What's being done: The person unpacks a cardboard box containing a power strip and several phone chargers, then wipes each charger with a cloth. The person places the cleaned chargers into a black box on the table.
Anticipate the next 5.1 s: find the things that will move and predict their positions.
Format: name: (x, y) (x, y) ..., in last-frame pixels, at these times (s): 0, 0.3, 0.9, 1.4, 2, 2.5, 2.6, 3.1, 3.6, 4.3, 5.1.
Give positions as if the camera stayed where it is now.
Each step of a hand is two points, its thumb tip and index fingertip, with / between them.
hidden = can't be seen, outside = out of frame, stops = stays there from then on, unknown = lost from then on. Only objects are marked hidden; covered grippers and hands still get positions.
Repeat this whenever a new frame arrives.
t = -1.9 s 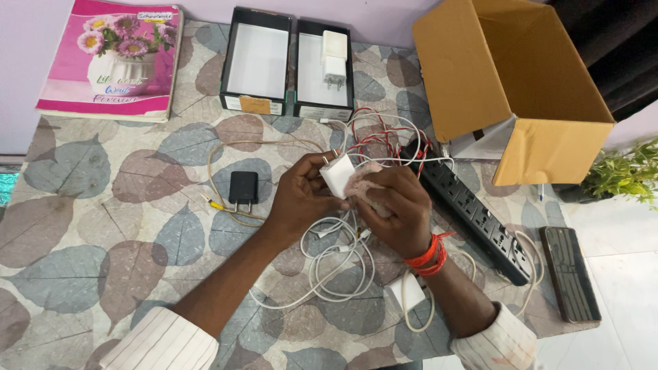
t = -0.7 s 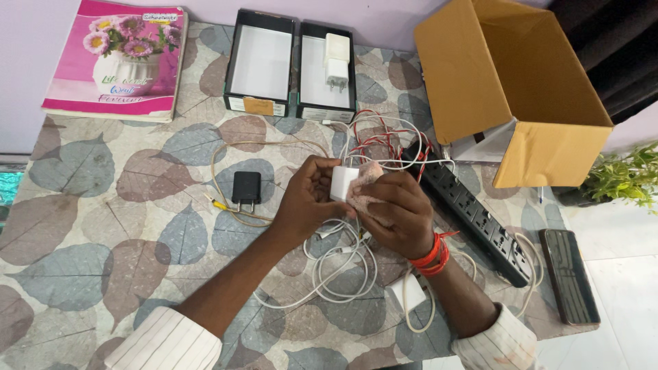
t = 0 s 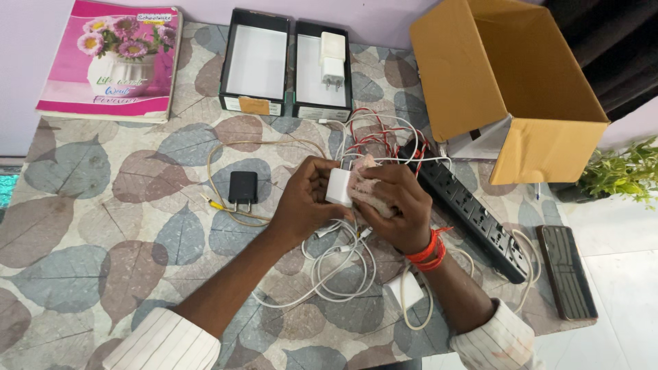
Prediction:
white phone charger: (340, 187) (341, 185) (341, 179) (344, 176) (344, 179) (345, 178) (345, 178) (344, 177) (344, 176) (341, 173) (337, 174)
left hand: (352, 215)/(339, 170) (354, 216)/(340, 168) (348, 200)/(338, 161) (346, 199)/(341, 158) (342, 201)/(342, 163) (344, 201)/(342, 166) (344, 201)/(341, 165) (341, 199)/(340, 161) (346, 204)/(340, 163) (343, 203)/(338, 158) (348, 202)/(332, 159)
right hand: (357, 201)/(373, 188) (359, 198)/(374, 188) (351, 207)/(368, 198) (358, 194)/(370, 184) (350, 203)/(358, 195) (360, 192)/(370, 185) (361, 192)/(370, 185) (354, 203)/(360, 197) (356, 198)/(365, 190) (356, 208)/(361, 201) (355, 201)/(366, 195)

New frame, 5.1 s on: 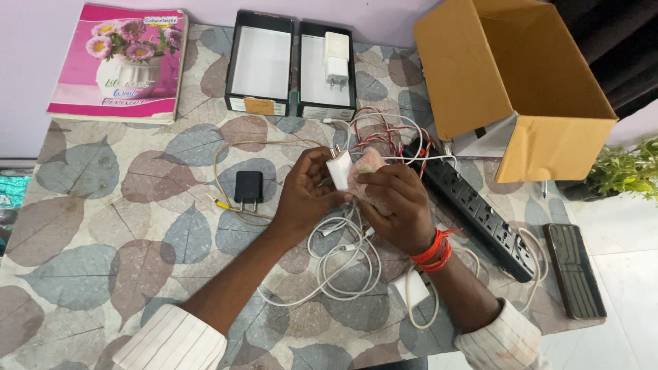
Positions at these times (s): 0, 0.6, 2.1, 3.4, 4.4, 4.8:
white phone charger: (340, 171) (347, 182) (347, 180) (354, 174) (352, 184) (357, 175)
pale pink cloth: (367, 177) (369, 180) (381, 182) stops
left hand: (351, 198)/(335, 156) (356, 211)/(349, 164) (357, 203)/(348, 161) (346, 188)/(344, 165) (337, 172)/(347, 168) (343, 187)/(346, 165)
right hand: (359, 198)/(369, 191) (365, 201)/(376, 199) (375, 189)/(388, 179) (388, 182)/(409, 186) (382, 186)/(399, 191) (388, 182)/(401, 180)

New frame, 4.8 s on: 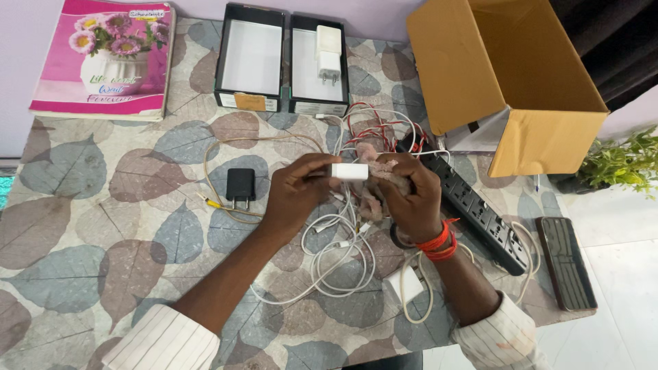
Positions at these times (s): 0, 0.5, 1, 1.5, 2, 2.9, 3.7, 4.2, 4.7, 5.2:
white phone charger: (350, 172) (340, 166) (321, 173) (326, 175) (327, 184) (335, 185) (326, 186) (325, 183) (325, 181) (328, 178)
pale pink cloth: (378, 179) (371, 161) (348, 169) (361, 169) (349, 179) (363, 175) (351, 174) (348, 177) (349, 175) (365, 180)
left hand: (335, 184)/(339, 162) (335, 180)/(331, 159) (323, 187)/(328, 163) (332, 184)/(326, 164) (327, 198)/(336, 176) (342, 187)/(340, 159) (328, 178)/(335, 171) (326, 176)/(333, 168) (329, 177)/(327, 160) (330, 179)/(319, 159)
right hand: (381, 179)/(394, 177) (363, 188)/(374, 184) (350, 200)/(354, 200) (365, 189)/(369, 189) (365, 198)/(360, 187) (358, 191)/(372, 184) (349, 200)/(357, 193) (349, 205)/(352, 199) (351, 205)/(351, 197) (370, 182)/(371, 170)

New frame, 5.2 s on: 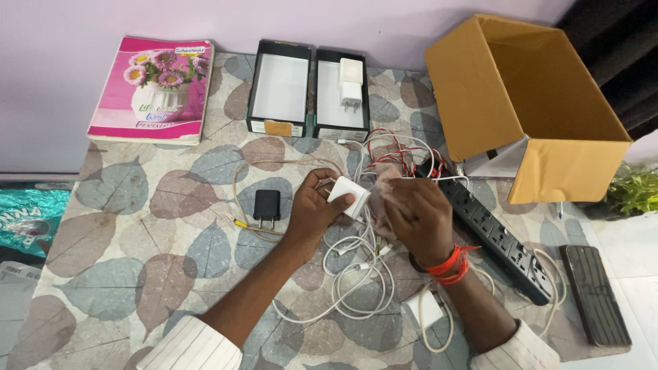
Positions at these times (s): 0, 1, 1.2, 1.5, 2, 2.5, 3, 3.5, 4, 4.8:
white phone charger: (349, 196) (358, 209) (369, 196) (385, 181) (339, 79) (322, 65) (323, 67) (320, 67) (320, 67) hidden
pale pink cloth: (385, 199) (383, 197) (383, 218) (385, 216) (385, 216) (385, 216) (385, 216) (385, 216) (385, 212) (383, 210)
left hand: (350, 197)/(340, 178) (366, 208)/(358, 177) (366, 209)/(359, 173) (357, 200)/(362, 178) (359, 208)/(368, 199) (362, 206)/(367, 197) (365, 207)/(369, 200) (362, 205)/(367, 197) (355, 196)/(360, 191) (416, 342)/(426, 298)
right hand: (389, 201)/(390, 190) (364, 236)/(378, 226) (370, 220)/(383, 212) (389, 202)/(398, 193) (343, 93)/(355, 91) (328, 74)/(331, 60) (334, 72)/(334, 78) (347, 65)/(348, 59) (382, 236)/(375, 199) (376, 214)/(382, 191)

